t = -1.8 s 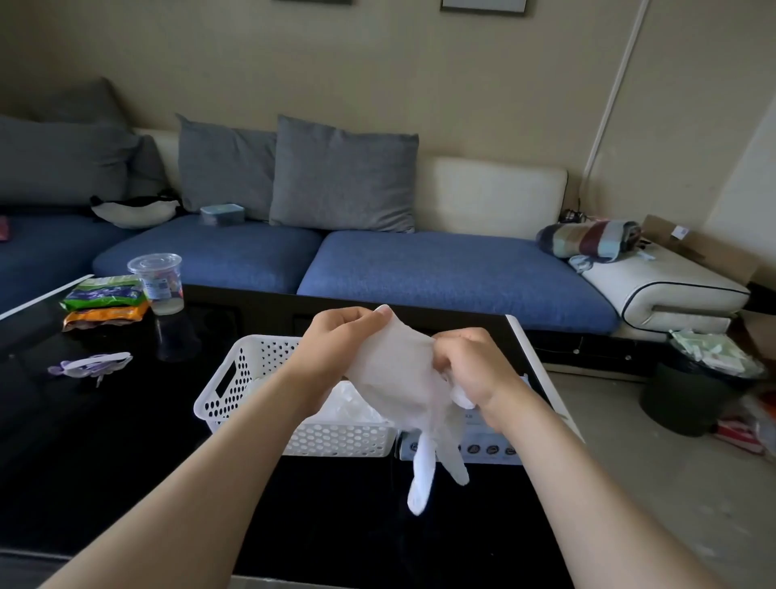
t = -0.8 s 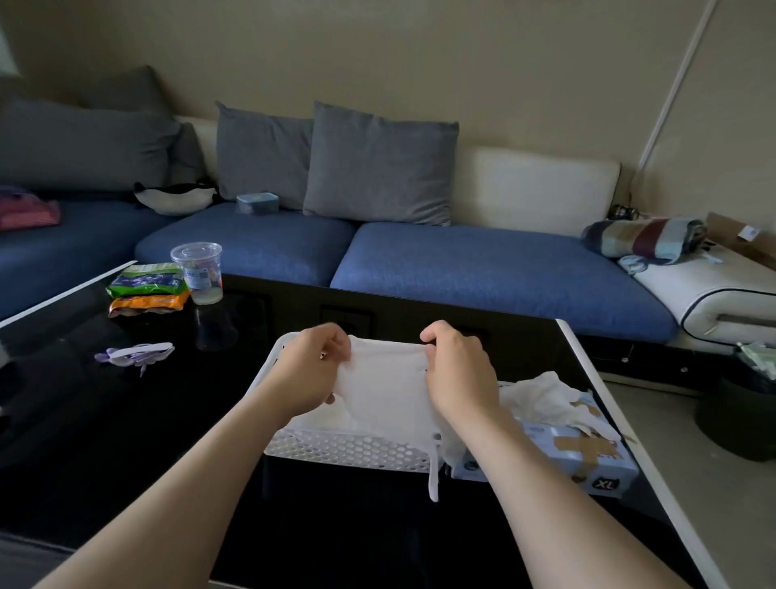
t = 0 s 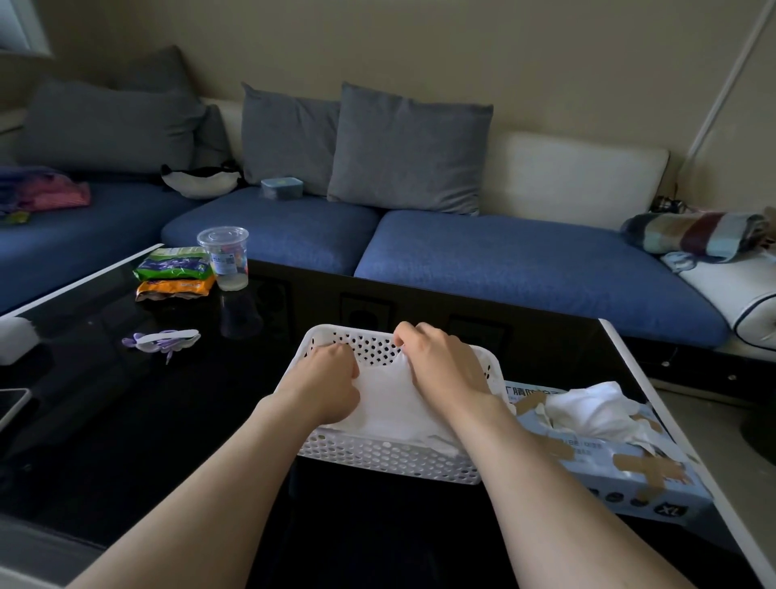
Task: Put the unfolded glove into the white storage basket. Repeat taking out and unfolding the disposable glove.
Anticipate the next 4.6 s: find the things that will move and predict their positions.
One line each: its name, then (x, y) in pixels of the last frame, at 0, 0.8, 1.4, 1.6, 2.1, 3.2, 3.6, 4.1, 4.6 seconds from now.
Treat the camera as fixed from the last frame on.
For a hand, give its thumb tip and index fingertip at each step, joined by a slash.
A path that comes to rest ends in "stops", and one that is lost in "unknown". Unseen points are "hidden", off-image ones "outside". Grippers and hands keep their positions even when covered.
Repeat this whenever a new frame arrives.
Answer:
white disposable glove: (388, 403) (402, 407) (403, 410) (405, 408) (401, 401) (497, 448) stops
white disposable glove: (597, 413) (597, 413) (597, 413) (597, 413) (597, 413) (597, 413) (597, 413) (582, 412) (611, 393)
left hand: (337, 380)/(353, 367) (347, 389)/(361, 384) (383, 434)/(371, 384) (383, 433)/(367, 380) (386, 426)/(356, 372) (423, 391)/(426, 384) (522, 410)/(513, 386) (567, 447)/(535, 404) (575, 451)/(549, 412)
right hand: (415, 352)/(404, 344) (421, 374)/(422, 367) (419, 385)/(412, 371) (416, 365)/(412, 361) (422, 357)/(417, 359) (462, 384)/(447, 356) (590, 417)/(569, 377) (594, 382)/(568, 393) (640, 339)/(620, 364)

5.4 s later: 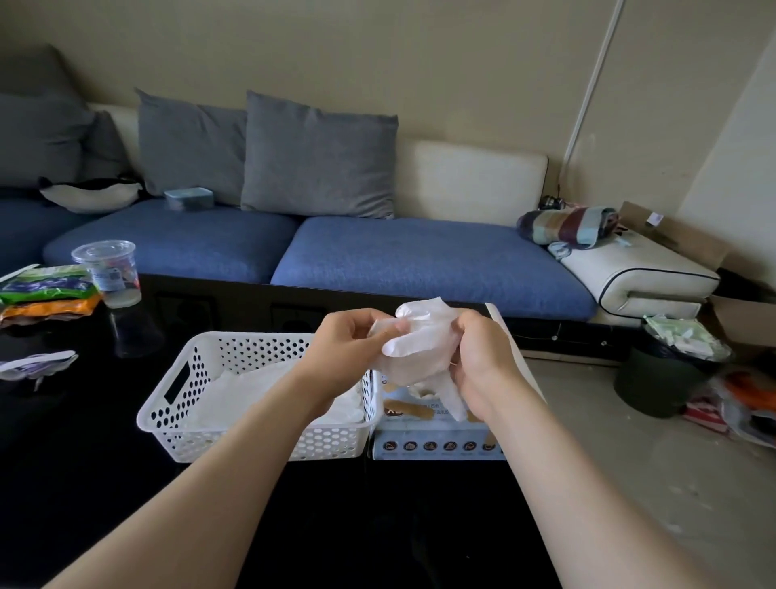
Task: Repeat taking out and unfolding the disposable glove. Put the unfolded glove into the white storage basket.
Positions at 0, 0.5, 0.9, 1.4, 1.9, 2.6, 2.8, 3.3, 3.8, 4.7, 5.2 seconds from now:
white disposable glove: (420, 347) (382, 376) (384, 388) (375, 389) (367, 398) (367, 392) (323, 389) (258, 386) (247, 389) (279, 387) (264, 393)
white disposable glove: hidden hidden hidden hidden hidden hidden hidden (462, 383) (462, 383) (462, 383) (445, 375)
left hand: (405, 321)/(406, 337) (379, 310)/(385, 323) (386, 311)/(367, 352) (368, 302)/(355, 345) (353, 309)/(353, 333) (348, 318)/(339, 324) (304, 336)/(295, 320) (235, 363)/(259, 356) (202, 394)/(228, 390) (268, 396)/(287, 378) (382, 371)/(385, 365)
right hand: (449, 326)/(428, 321) (404, 353)/(388, 331) (414, 345)/(390, 360) (414, 368)/(393, 362) (404, 376)/(407, 371) (410, 342)/(406, 345) (370, 335)/(372, 336) (307, 341)/(312, 347) (307, 357)/(311, 363) (311, 416)/(314, 386) (416, 380)/(415, 351)

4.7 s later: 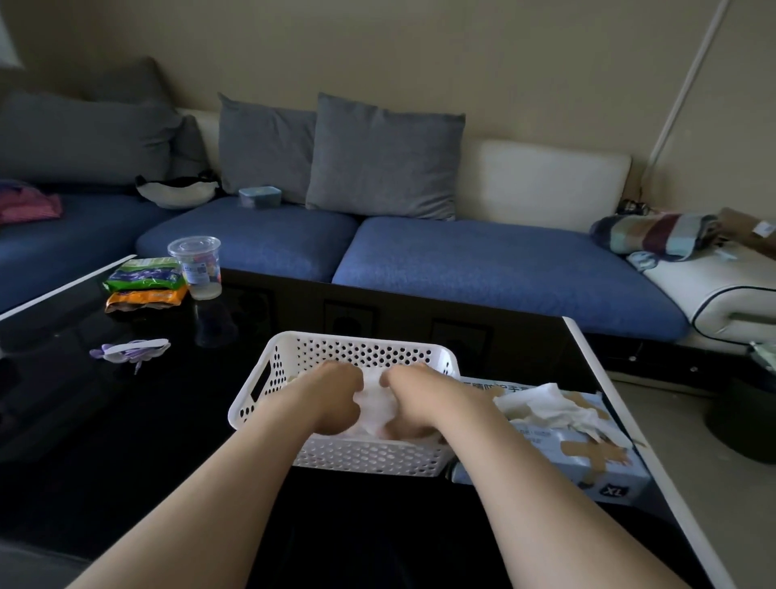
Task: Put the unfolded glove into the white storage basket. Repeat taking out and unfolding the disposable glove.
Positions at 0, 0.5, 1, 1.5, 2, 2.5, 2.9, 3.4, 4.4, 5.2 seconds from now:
white disposable glove: (552, 408) (532, 397) (512, 386) (545, 377) (542, 360) (486, 383) (481, 396) (427, 396) (354, 402) (362, 409)
left hand: (346, 402)/(362, 384) (470, 390)/(471, 383) (516, 447)/(502, 401) (508, 446)/(531, 403) (517, 394)/(527, 384) (477, 307)/(468, 343) (480, 311)/(481, 345) (396, 335)/(379, 372) (288, 383)/(315, 382) (344, 439)/(349, 386)
right hand: (390, 428)/(391, 396) (508, 402)/(505, 370) (534, 359)/(529, 377) (593, 326)/(567, 341) (617, 308)/(590, 316) (555, 308)/(510, 333) (520, 384)/(502, 380) (460, 360)/(458, 364) (369, 364)/(393, 365) (380, 395)/(403, 398)

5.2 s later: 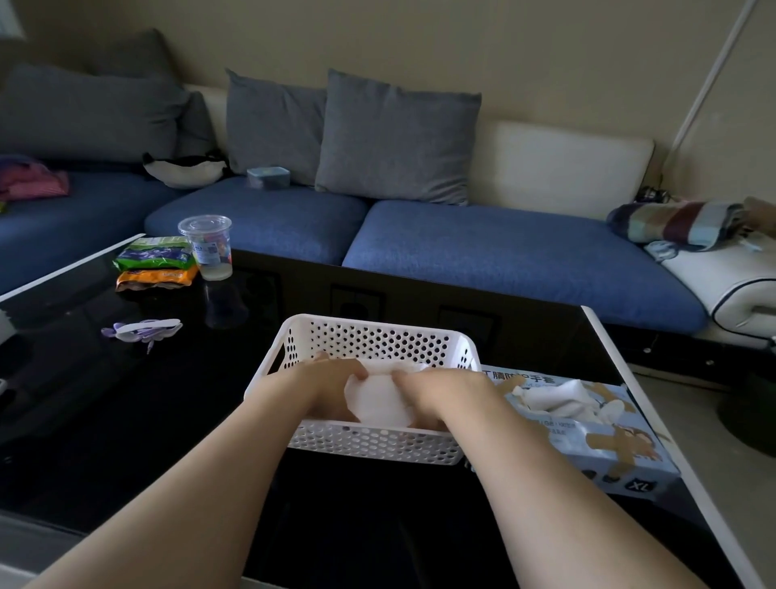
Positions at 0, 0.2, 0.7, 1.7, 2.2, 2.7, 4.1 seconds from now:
white disposable glove: (378, 395) (381, 392) (351, 381) stops
white disposable glove: (561, 400) (561, 400) (555, 395) (544, 387) (573, 362) (585, 346) (492, 400)
left hand: (360, 425)/(365, 372) (352, 422)/(351, 384) (463, 377)/(442, 381) (526, 439)/(530, 377) (530, 437)/(556, 380) (522, 378)/(532, 371) (465, 315)/(463, 336)
right hand: (398, 381)/(419, 384) (417, 427)/(413, 395) (521, 358)/(519, 344) (556, 345)/(545, 358) (617, 315)/(583, 320) (667, 290)/(628, 288) (513, 380)/(498, 380)

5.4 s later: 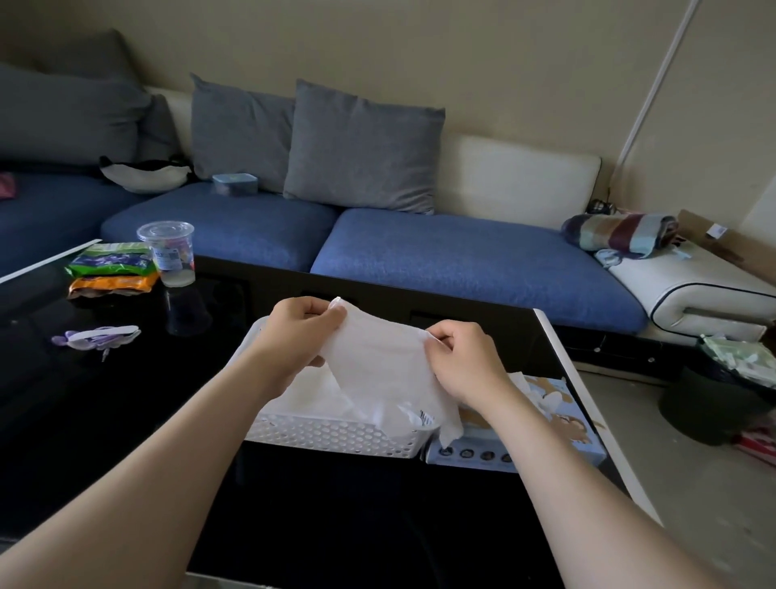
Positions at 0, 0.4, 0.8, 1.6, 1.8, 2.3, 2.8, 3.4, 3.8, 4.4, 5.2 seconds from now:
white disposable glove: (382, 370) (325, 371) (310, 373) (341, 381) (327, 381) (339, 379) (401, 401) stops
white disposable glove: hidden (504, 390) (504, 390) (504, 390) (504, 390) (504, 390) (504, 390) (504, 390) (502, 377) (540, 358) (495, 353)
left hand: (341, 303)/(344, 317) (296, 340)/(285, 349) (271, 361)/(277, 342) (333, 415)/(337, 366) (336, 418)/(342, 363) (338, 416)/(342, 357) (349, 362)/(353, 354) (468, 395)/(467, 369) (484, 418)/(485, 363) (474, 418)/(500, 379) (464, 327)/(468, 341)
right hand: (429, 336)/(416, 339) (383, 337)/(378, 338) (369, 353)/(379, 342) (404, 363)/(386, 359) (379, 375)/(360, 378) (383, 359)/(376, 360) (403, 348)/(392, 349) (495, 371)/(493, 375) (522, 356)/(510, 365) (575, 309)/(548, 312) (528, 304)/(509, 305)

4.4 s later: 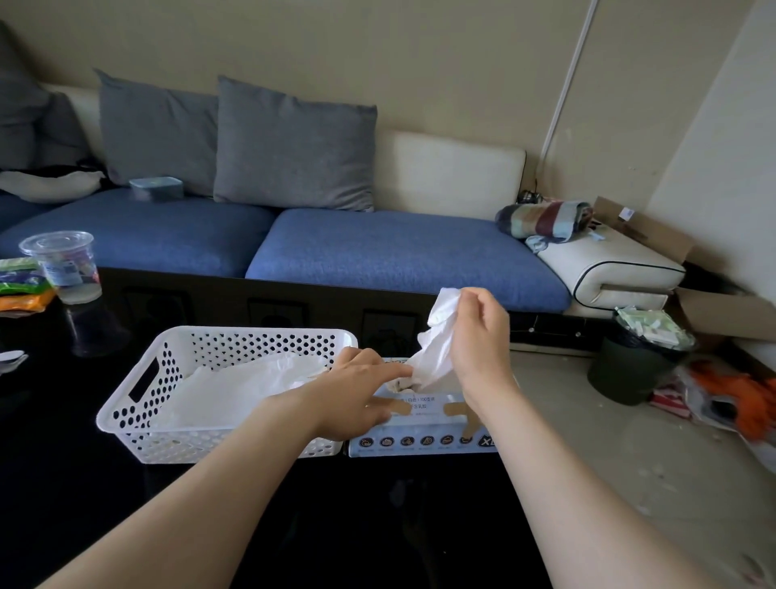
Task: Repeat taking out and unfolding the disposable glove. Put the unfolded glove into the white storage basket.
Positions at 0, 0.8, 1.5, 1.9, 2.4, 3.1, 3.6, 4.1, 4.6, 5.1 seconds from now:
white disposable glove: (436, 340) (390, 340) (326, 349) (341, 377) (289, 384) (197, 379) (184, 385) (200, 387) (192, 384) (192, 384)
left hand: (392, 406)/(416, 365) (369, 317)/(376, 331) (322, 272)/(314, 299) (338, 295)/(344, 323) (269, 319)/(265, 345) (184, 353)/(213, 357) (176, 386)/(202, 374) (241, 412)/(233, 379) (257, 374)/(253, 362) (360, 373)/(357, 365)
right hand: (474, 292)/(451, 296) (430, 289)/(412, 292) (390, 345)/(380, 348) (380, 348)/(380, 359) (371, 345)/(371, 360) (300, 330)/(303, 340) (272, 347)/(272, 337) (294, 426)/(287, 388) (271, 408)/(283, 364) (396, 337)/(383, 332)

